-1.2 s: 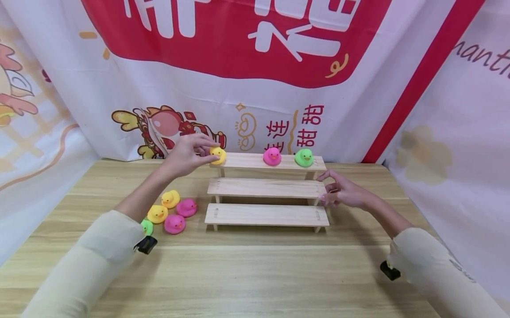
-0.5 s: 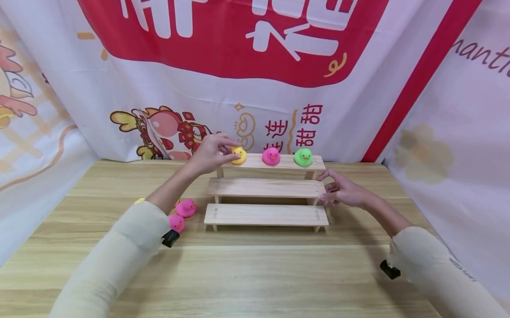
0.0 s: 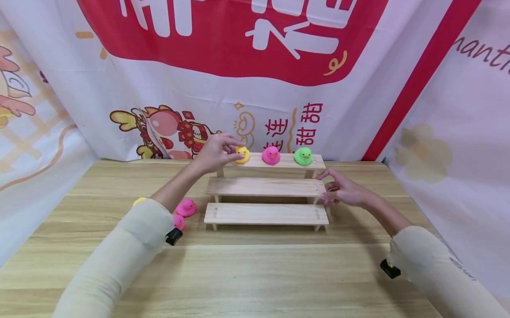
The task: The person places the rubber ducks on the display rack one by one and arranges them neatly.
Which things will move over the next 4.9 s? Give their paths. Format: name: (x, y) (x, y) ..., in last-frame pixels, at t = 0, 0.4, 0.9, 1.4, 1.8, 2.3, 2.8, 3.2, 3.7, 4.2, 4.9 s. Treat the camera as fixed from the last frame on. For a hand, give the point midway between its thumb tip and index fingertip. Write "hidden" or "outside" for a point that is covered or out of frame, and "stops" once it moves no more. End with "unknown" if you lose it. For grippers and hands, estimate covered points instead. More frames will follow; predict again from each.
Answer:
left hand: (240, 152) (239, 152) (240, 151) (240, 150) (224, 151) (185, 163) (172, 181) (168, 196) (167, 199) (169, 196) (170, 189)

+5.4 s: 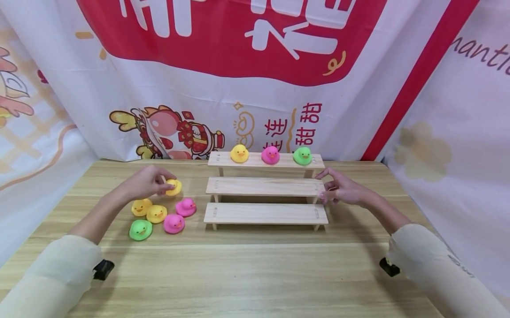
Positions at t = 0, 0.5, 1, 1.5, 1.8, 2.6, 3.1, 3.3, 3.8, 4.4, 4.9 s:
yellow rubber duck: (173, 187) (179, 185) (183, 182) (189, 182) (194, 182) (203, 181) (213, 182) (217, 182) (229, 181) (240, 179) (248, 178)
left hand: (172, 185) (178, 182) (181, 180) (186, 180) (191, 180) (200, 181) (208, 180) (213, 181) (225, 179) (235, 179) (244, 177)

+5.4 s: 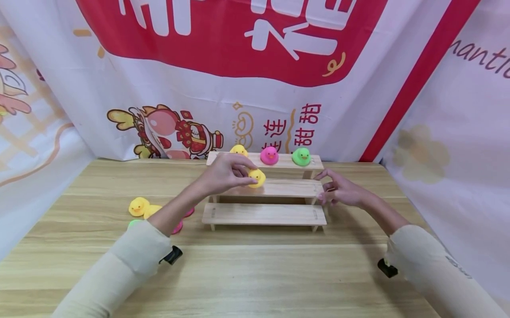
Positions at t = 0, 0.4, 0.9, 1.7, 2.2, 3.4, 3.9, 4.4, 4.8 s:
yellow rubber duck: (257, 178) (265, 181) (275, 182) (292, 183) (302, 184) stops
left hand: (253, 177) (263, 179) (273, 179) (292, 181) (301, 183) (304, 182) (303, 182) (280, 182) (253, 188)

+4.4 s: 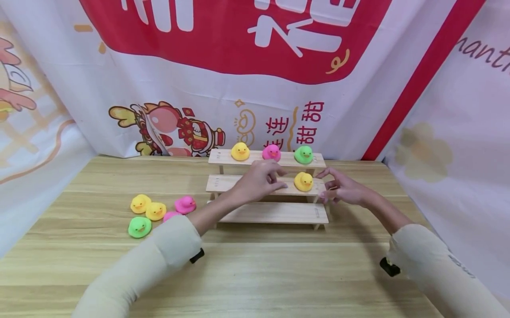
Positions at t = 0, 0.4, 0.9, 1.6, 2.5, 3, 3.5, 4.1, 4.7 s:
pink rubber duck: (186, 205) (186, 205) (186, 205) (186, 205) (189, 204) (190, 203) (190, 203) (191, 196) (191, 185)
left hand: (283, 181) (255, 186) (229, 190) (192, 191) (189, 200) (189, 201) (188, 200) (189, 194) (190, 182)

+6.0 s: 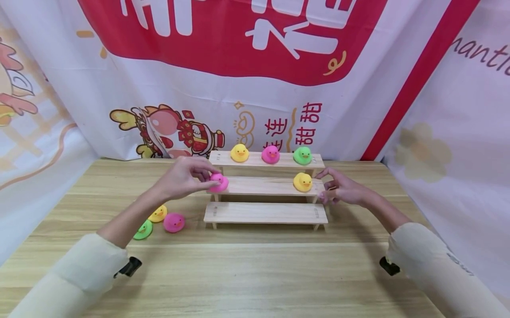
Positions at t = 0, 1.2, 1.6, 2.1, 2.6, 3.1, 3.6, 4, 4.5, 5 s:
pink rubber duck: (218, 183) (246, 184) (257, 186) (265, 184) (270, 184) stops
left hand: (216, 180) (243, 182) (255, 184) (263, 181) (268, 181) (270, 182) (270, 181) (270, 181) (268, 179) (247, 181)

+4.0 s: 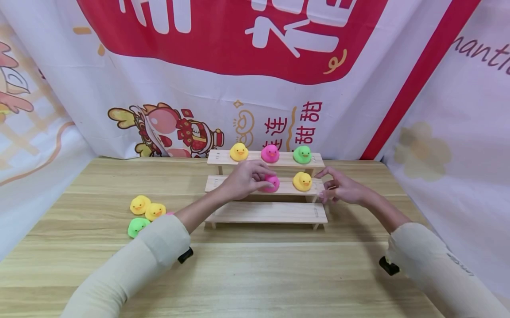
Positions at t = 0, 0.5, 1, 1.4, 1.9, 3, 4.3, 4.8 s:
yellow rubber duck: (140, 205) (140, 205) (140, 205) (140, 205) (140, 205) (140, 205) (149, 192) (164, 189)
left hand: (270, 181) (268, 178) (247, 180) (225, 181) (194, 179) (145, 201) (149, 189) (163, 188)

